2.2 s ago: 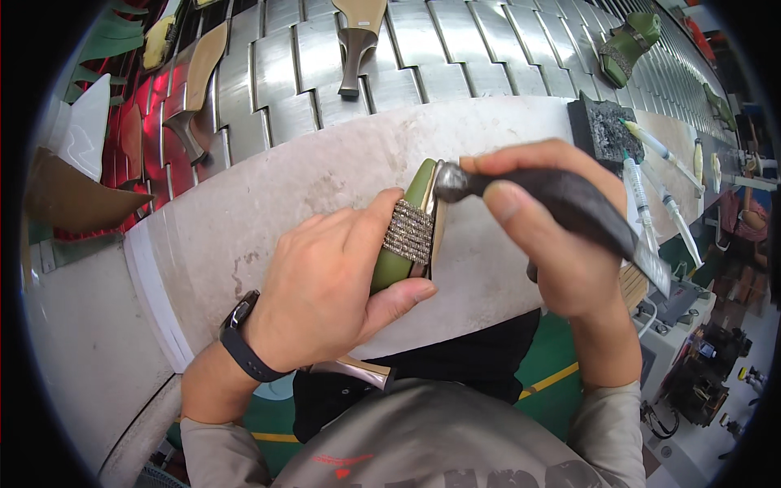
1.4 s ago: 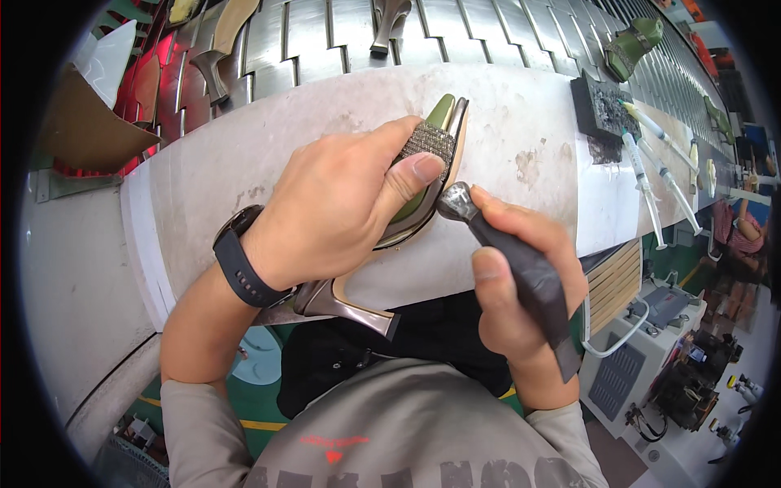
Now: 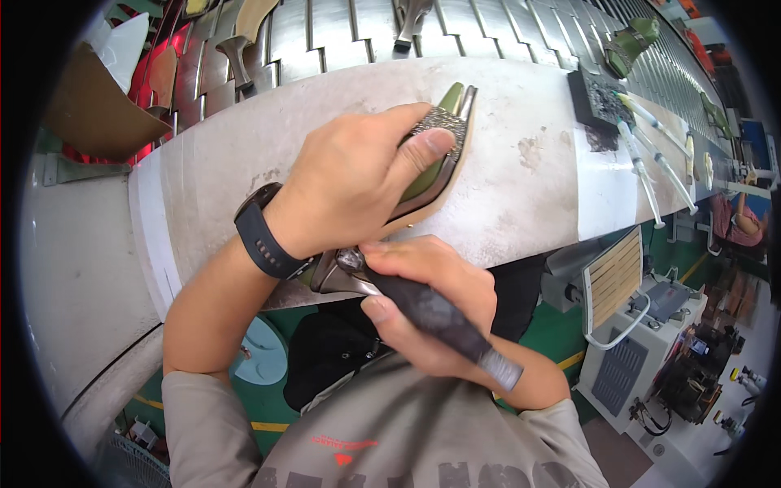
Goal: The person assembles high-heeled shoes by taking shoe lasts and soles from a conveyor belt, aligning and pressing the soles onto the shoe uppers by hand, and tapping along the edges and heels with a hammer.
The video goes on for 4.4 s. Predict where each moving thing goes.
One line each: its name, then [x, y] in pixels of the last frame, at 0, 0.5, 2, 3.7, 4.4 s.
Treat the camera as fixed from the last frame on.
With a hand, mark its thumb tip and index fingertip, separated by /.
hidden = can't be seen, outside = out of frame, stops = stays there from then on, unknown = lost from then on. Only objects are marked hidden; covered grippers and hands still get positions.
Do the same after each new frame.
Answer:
dark metal cobbler's hammer: [430, 315] [449, 305] outside [495, 323] [449, 148]
assembled high-heeled shoe on green last: [400, 205] [399, 199] [407, 210] [330, 223] [326, 228]
left hand: [440, 134]/[428, 112] [441, 135]/[404, 160] [511, 244]/[550, 112] [387, 306]/[380, 289] [389, 307]/[382, 301]
right hand: [365, 297]/[375, 255] [411, 270]/[426, 236] outside/[609, 427] [453, 336]/[450, 289] [401, 201]/[394, 188]

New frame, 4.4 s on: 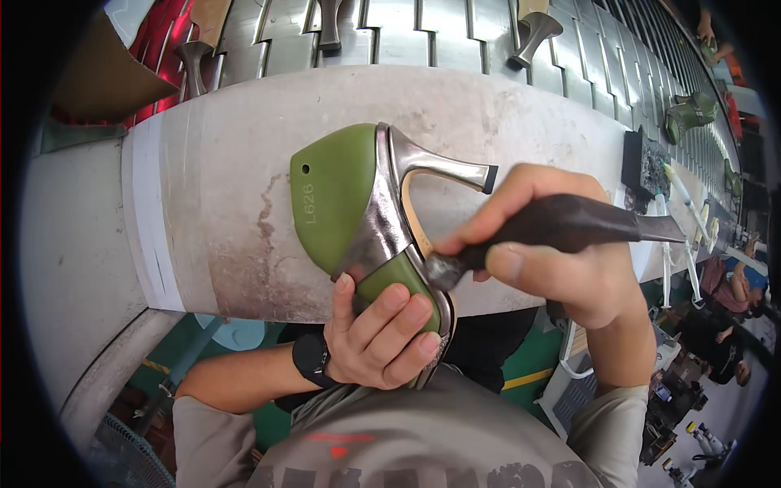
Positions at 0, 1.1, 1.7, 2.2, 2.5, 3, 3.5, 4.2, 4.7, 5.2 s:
dark metal cobbler's hammer: [555, 226] [515, 168] [530, 237] [516, 384] [603, 414] [489, 412] [546, 217] stops
assembled high-heeled shoe on green last: [378, 238] [380, 236] [376, 253] [379, 242] [377, 247] [374, 249] [275, 268] outside [577, 13] [577, 13]
left hand: [424, 325]/[434, 331] [389, 284]/[372, 151] [378, 293]/[367, 153] [398, 277]/[434, 246] [389, 273]/[427, 245] [387, 287]/[425, 250] [301, 289]/[306, 162] [396, 186]/[406, 165] [394, 196]/[397, 166] [351, 14]/outside
right hand: [497, 261]/[480, 234] [538, 72]/[497, 108] [551, 162]/[521, 190] [600, 408]/[581, 373] [657, 445]/[646, 418] [522, 426]/[504, 410] [446, 310]/[475, 278] outside/[574, 3] [408, 60]/[433, 45] [414, 74]/[430, 64]

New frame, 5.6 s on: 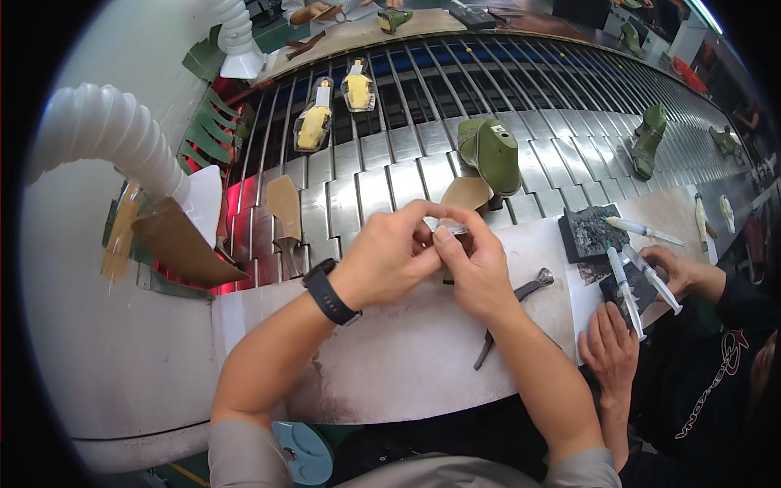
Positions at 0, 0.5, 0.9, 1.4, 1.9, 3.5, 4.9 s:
green last with rhinestone-strap upper: [358, 87] [341, 75] [350, 80] [306, 333] [308, 385] [320, 410] outside
tan sole with metallic high heel: [461, 201] [427, 221] [430, 216] [420, 247] [497, 252] [447, 395] [394, 453]
left hand: [427, 230]/[426, 204] [369, 82]/[320, 77] [352, 97]/[313, 80] [310, 358]/[262, 328] [302, 408]/[282, 404] [303, 429]/[291, 392] outside/[354, 429]
right hand: [432, 230]/[436, 210] [411, 260]/[422, 248] [406, 254]/[419, 246] [401, 305]/[402, 291] [442, 346]/[448, 324] [481, 441]/[476, 415] [382, 484]/[369, 473]

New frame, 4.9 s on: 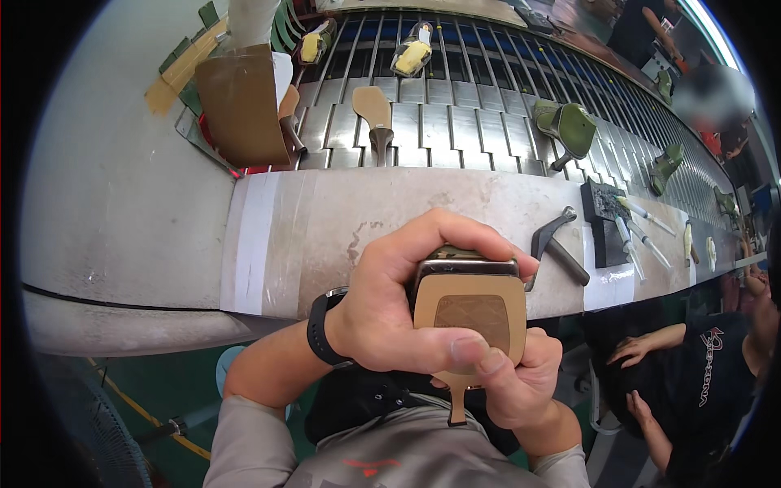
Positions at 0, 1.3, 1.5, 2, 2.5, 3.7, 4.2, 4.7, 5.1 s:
green last with rhinestone-strap upper: [458, 261] [427, 276] [437, 257] [474, 235] [484, 214] [467, 220] [444, 223] [369, 242] [357, 276]
tan sole with metallic high heel: [469, 329] [460, 349] [492, 279] [528, 245] [528, 243] [512, 250] [482, 268] [341, 282] [317, 321]
left hand: [474, 358]/[495, 244] [497, 275]/[478, 267] [443, 124]/[519, 172] [486, 160]/[523, 160] [508, 249]/[509, 163] [482, 232]/[502, 169] [446, 240]/[474, 205] [326, 327]/[363, 195] [333, 377]/[332, 240]
right hand: [476, 347]/[447, 347] [457, 349]/[435, 360] [518, 268]/[477, 280] [541, 261]/[507, 251] [537, 266]/[503, 255] [519, 279]/[487, 269] [474, 308]/[452, 297] [385, 335]/[390, 316] [364, 335]/[387, 313]

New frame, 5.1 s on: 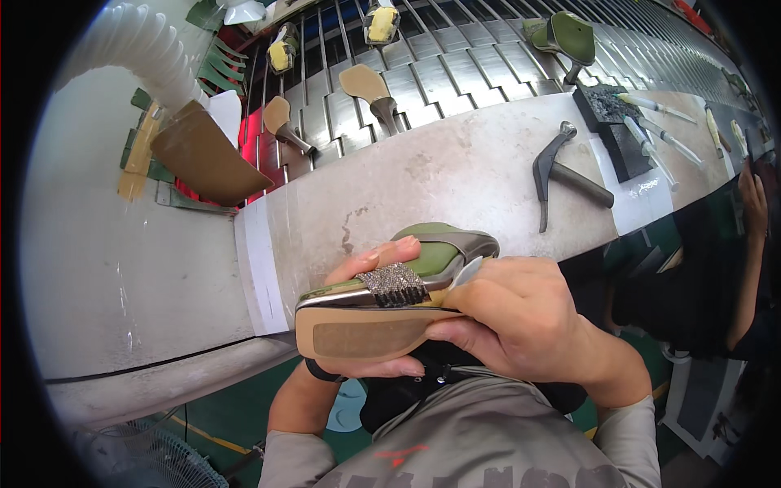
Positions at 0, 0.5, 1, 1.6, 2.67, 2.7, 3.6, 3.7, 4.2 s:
green last with rhinestone-strap upper: [409, 271] [415, 289] [396, 235] [341, 258] [421, 229] [440, 219] [346, 226] [341, 224] [333, 224]
tan sole with metallic high heel: [384, 332] [391, 345] [352, 266] [307, 287] [451, 263] [463, 253] [346, 255] [348, 253] [354, 253]
left hand: [417, 376]/[371, 244] [434, 380]/[388, 278] [383, 333]/[254, 218] [331, 287]/[246, 216] [363, 161]/[425, 156] [356, 168]/[412, 166] [285, 169]/[384, 186] [283, 171]/[385, 186] [276, 180]/[381, 192]
right hand: [436, 329]/[452, 300] [437, 331]/[466, 320] [407, 311]/[424, 312] [360, 331]/[371, 329] [498, 195]/[487, 152] [554, 168]/[522, 147] [370, 260]/[337, 227] [382, 262]/[339, 223] [382, 253]/[342, 219]

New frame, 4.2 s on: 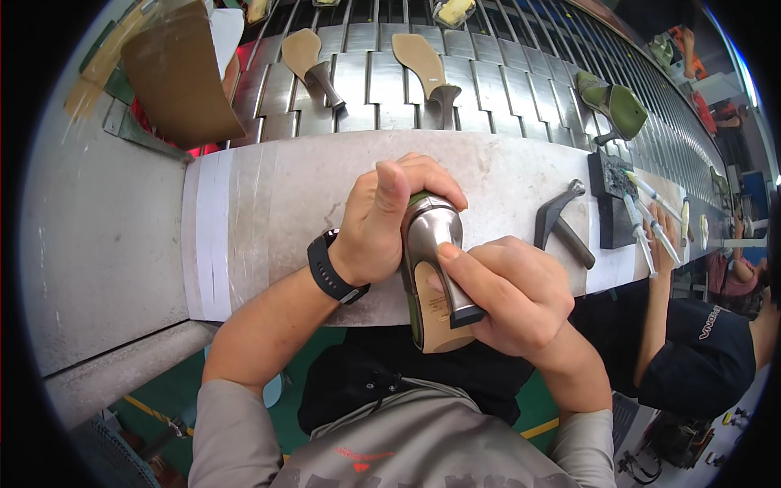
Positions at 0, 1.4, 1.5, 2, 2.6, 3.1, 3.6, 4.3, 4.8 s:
green last with rhinestone-strap upper: [417, 238] [424, 262] [422, 262] [421, 265] [422, 270] [423, 265] [415, 269] [389, 235] [385, 238]
tan sole with metallic high heel: [439, 278] [458, 267] [457, 267] [454, 266] [452, 266] [455, 266] [450, 268] [395, 279] [385, 282]
left hand: [377, 163]/[456, 207] [469, 137]/[464, 169] [464, 144]/[460, 174] [459, 147]/[461, 170] [447, 128]/[459, 167] [455, 131]/[459, 168] [443, 138]/[442, 159] [374, 298]/[362, 237] [379, 298]/[371, 253]
right hand: [459, 279]/[447, 242] [463, 193]/[479, 180] [456, 214]/[474, 180] [438, 256]/[464, 258] [432, 235]/[462, 252] [444, 276]/[452, 208] [413, 227]/[424, 202] [406, 285]/[411, 203] [393, 285]/[394, 216]

